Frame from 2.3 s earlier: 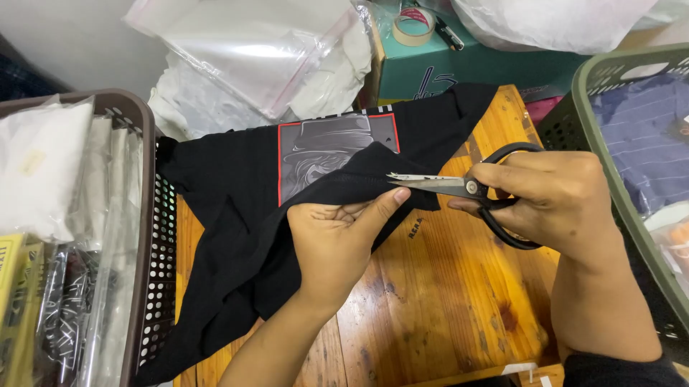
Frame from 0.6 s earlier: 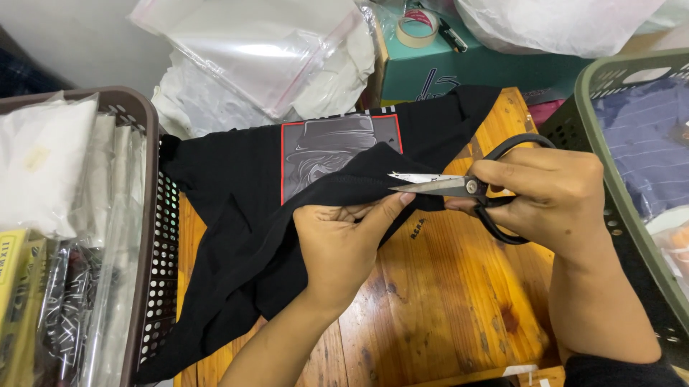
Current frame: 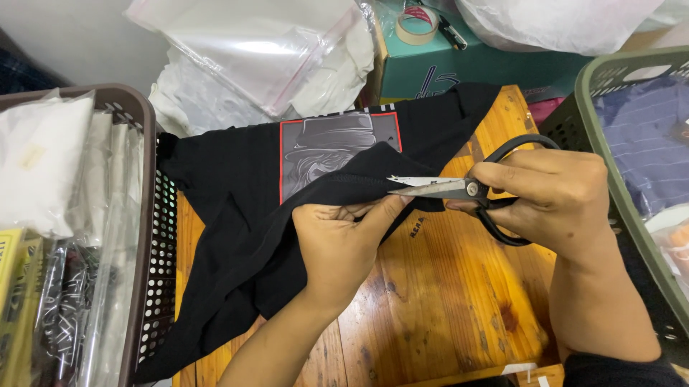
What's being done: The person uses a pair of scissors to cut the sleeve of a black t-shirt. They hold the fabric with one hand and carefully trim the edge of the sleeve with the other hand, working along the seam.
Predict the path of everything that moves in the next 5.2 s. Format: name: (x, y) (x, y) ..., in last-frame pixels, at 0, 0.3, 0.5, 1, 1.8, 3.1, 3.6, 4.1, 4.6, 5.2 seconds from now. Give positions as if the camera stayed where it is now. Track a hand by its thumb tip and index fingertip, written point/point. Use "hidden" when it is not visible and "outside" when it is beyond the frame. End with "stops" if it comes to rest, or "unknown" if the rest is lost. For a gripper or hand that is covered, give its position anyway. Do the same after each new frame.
black-handled scissors: (473, 188) (475, 186) (474, 187) (474, 189) (473, 189) (473, 190) (491, 178) (493, 147) (511, 136) (525, 133)
black t-shirt with graphic print: (304, 198) (304, 198) (305, 197) (304, 198) (305, 198) (304, 199) (306, 200) (307, 203) (305, 206) (299, 211)
left hand: (409, 188)/(405, 183) (414, 188)/(407, 186) (413, 186)/(406, 184) (415, 188)/(409, 186) (413, 187)/(408, 188) (415, 189)/(410, 193) (420, 191)/(415, 195) (436, 206)/(437, 194) (436, 198)/(411, 186) (385, 197)/(392, 186)
right hand: (448, 196)/(472, 175) (453, 202)/(481, 175) (450, 201)/(476, 176) (455, 202)/(477, 177) (454, 206)/(476, 175) (450, 207)/(476, 181) (458, 228)/(485, 178) (473, 190)/(472, 158) (449, 176)/(484, 152) (467, 177)/(499, 155)

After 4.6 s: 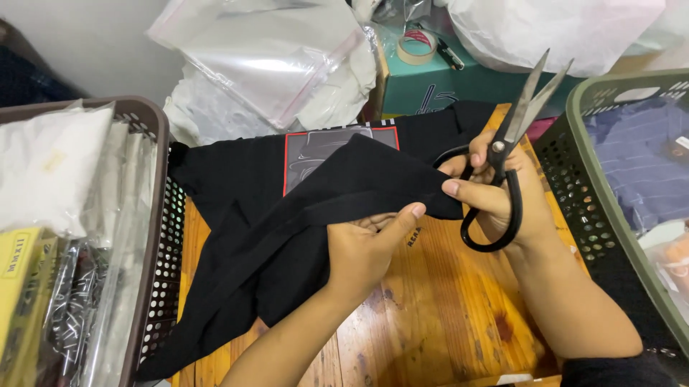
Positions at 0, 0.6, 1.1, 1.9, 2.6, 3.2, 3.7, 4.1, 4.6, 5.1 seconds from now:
black-handled scissors: (498, 148) (511, 146) (525, 141) (485, 200) (472, 203) stops
left hand: (428, 204)/(406, 193) (380, 201)/(387, 191) (395, 216)/(352, 257) (388, 205)/(379, 187) (401, 214)/(406, 200) (404, 211)/(397, 218) (402, 214)/(392, 232) (401, 216)/(376, 246) (403, 215)/(351, 255) (401, 216)/(355, 256)
right hand: (442, 184)/(475, 162) (458, 186)/(487, 165) (468, 181)/(499, 160) (466, 191)/(463, 170) (455, 191)/(457, 183) (458, 189)/(459, 189) (457, 197)/(459, 191) (455, 201)/(461, 191) (464, 191)/(463, 192) (445, 213)/(454, 187)

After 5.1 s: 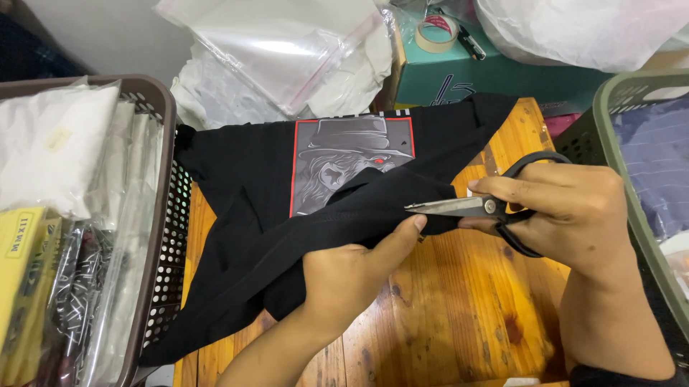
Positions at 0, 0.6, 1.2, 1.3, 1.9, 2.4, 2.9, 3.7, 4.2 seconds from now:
black-handled scissors: (489, 206) (484, 207) (486, 208) (484, 208) (478, 209) (511, 165) (492, 179) (538, 190) (492, 202)
left hand: (418, 216)/(369, 256) (410, 226)/(402, 238) (420, 222)/(370, 268) (420, 217)/(370, 259) (419, 216)/(377, 257) (426, 214)/(420, 222) (439, 216)/(442, 201) (401, 203)/(397, 212) (403, 206)/(404, 200)
right hand: (464, 214)/(476, 187) (470, 197)/(474, 194) (462, 222)/(475, 195) (460, 224)/(471, 189) (459, 210)/(474, 202) (490, 222)/(478, 163) (449, 206)/(469, 193) (480, 227)/(509, 169) (464, 212)/(477, 177)

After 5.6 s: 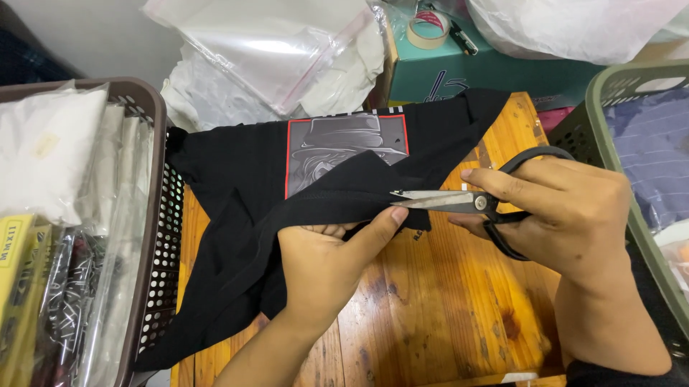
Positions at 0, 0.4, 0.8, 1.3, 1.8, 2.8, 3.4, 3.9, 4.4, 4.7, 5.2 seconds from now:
black-handled scissors: (480, 202) (479, 203) (476, 204) (473, 203) (496, 191) (474, 161) (457, 168) (478, 162) (510, 145) (556, 143) (545, 142)
left hand: (402, 207)/(392, 196) (399, 206)/(391, 201) (399, 206)/(389, 203) (398, 204)/(389, 213) (403, 208)/(399, 189) (350, 174)/(356, 201) (323, 168)/(362, 166) (305, 166)/(340, 143) (300, 160)/(336, 139) (275, 163)/(307, 136) (257, 168)/(303, 140)
right hand: (449, 209)/(468, 174) (450, 203)/(470, 186) (452, 199)/(471, 192) (448, 196)/(469, 193) (454, 216)/(477, 185) (444, 178)/(457, 177) (417, 201)/(440, 179) (437, 191)/(461, 174) (439, 183)/(479, 147) (488, 165)/(525, 141) (495, 156)/(518, 136)

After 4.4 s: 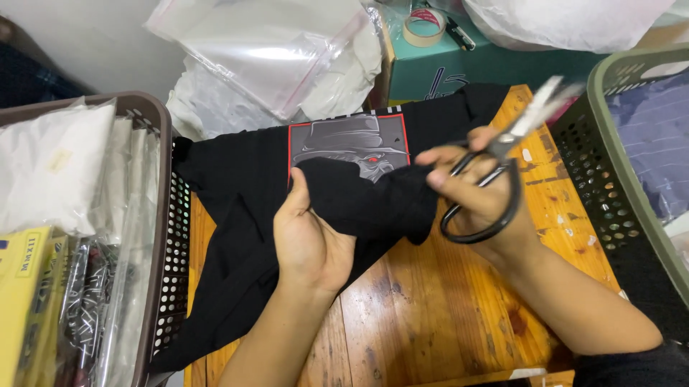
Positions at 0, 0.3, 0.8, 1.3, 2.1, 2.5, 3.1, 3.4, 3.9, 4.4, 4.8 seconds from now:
black-handled scissors: (503, 143) (549, 138) (539, 138) (532, 140) (539, 133) (552, 128) (532, 126) (518, 155) (488, 197) stops
black t-shirt with graphic print: (315, 200) (312, 198) (308, 193) (296, 182) (309, 203) stops
left hand: (296, 166)/(332, 143) (272, 170)/(303, 142) (255, 175)/(298, 146) (322, 169)/(338, 192) (383, 170)/(431, 179) (312, 169)/(391, 170) (401, 197)/(399, 201) (394, 195)/(391, 200) (410, 210)/(406, 208) (409, 208)/(404, 202) (409, 210)/(400, 199)
right hand: (434, 183)/(472, 146) (482, 163)/(518, 138) (489, 154)/(512, 133) (490, 148)/(510, 135) (489, 151)/(514, 132) (494, 147)/(525, 126) (462, 178)/(489, 146) (481, 230)/(503, 143) (468, 209)/(476, 178) (481, 200)/(473, 175) (481, 207)/(475, 174)

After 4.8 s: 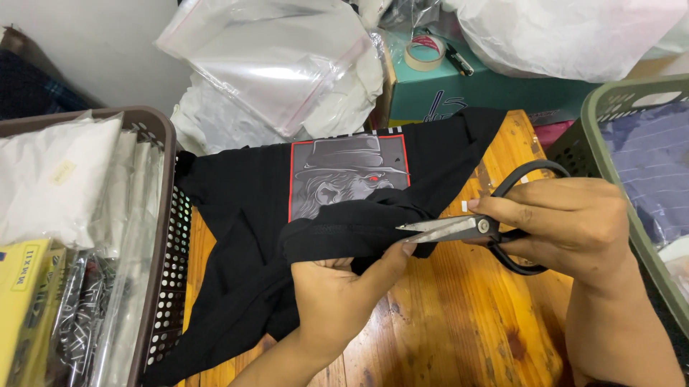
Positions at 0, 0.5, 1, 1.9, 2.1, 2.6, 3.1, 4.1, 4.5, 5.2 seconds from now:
black-handled scissors: (483, 226) (479, 223) (477, 225) (480, 224) (479, 223) (473, 224) (473, 223) (469, 224) (469, 223) (464, 220)
left hand: (410, 237)/(401, 226) (408, 234)/(401, 233) (408, 230)/(406, 238) (409, 231)/(402, 241) (410, 230)/(407, 231) (408, 229)/(406, 236) (406, 229)/(404, 234) (408, 228)/(403, 229) (405, 228)/(399, 227) (404, 226)/(398, 224)
right hand: (480, 234)/(474, 202) (468, 233)/(471, 202) (473, 223)/(472, 204) (481, 222)/(476, 203) (457, 246)/(475, 206) (456, 232)/(473, 209) (469, 214)/(471, 207) (452, 231)/(471, 212) (470, 213)/(465, 212) (445, 235)/(463, 209)

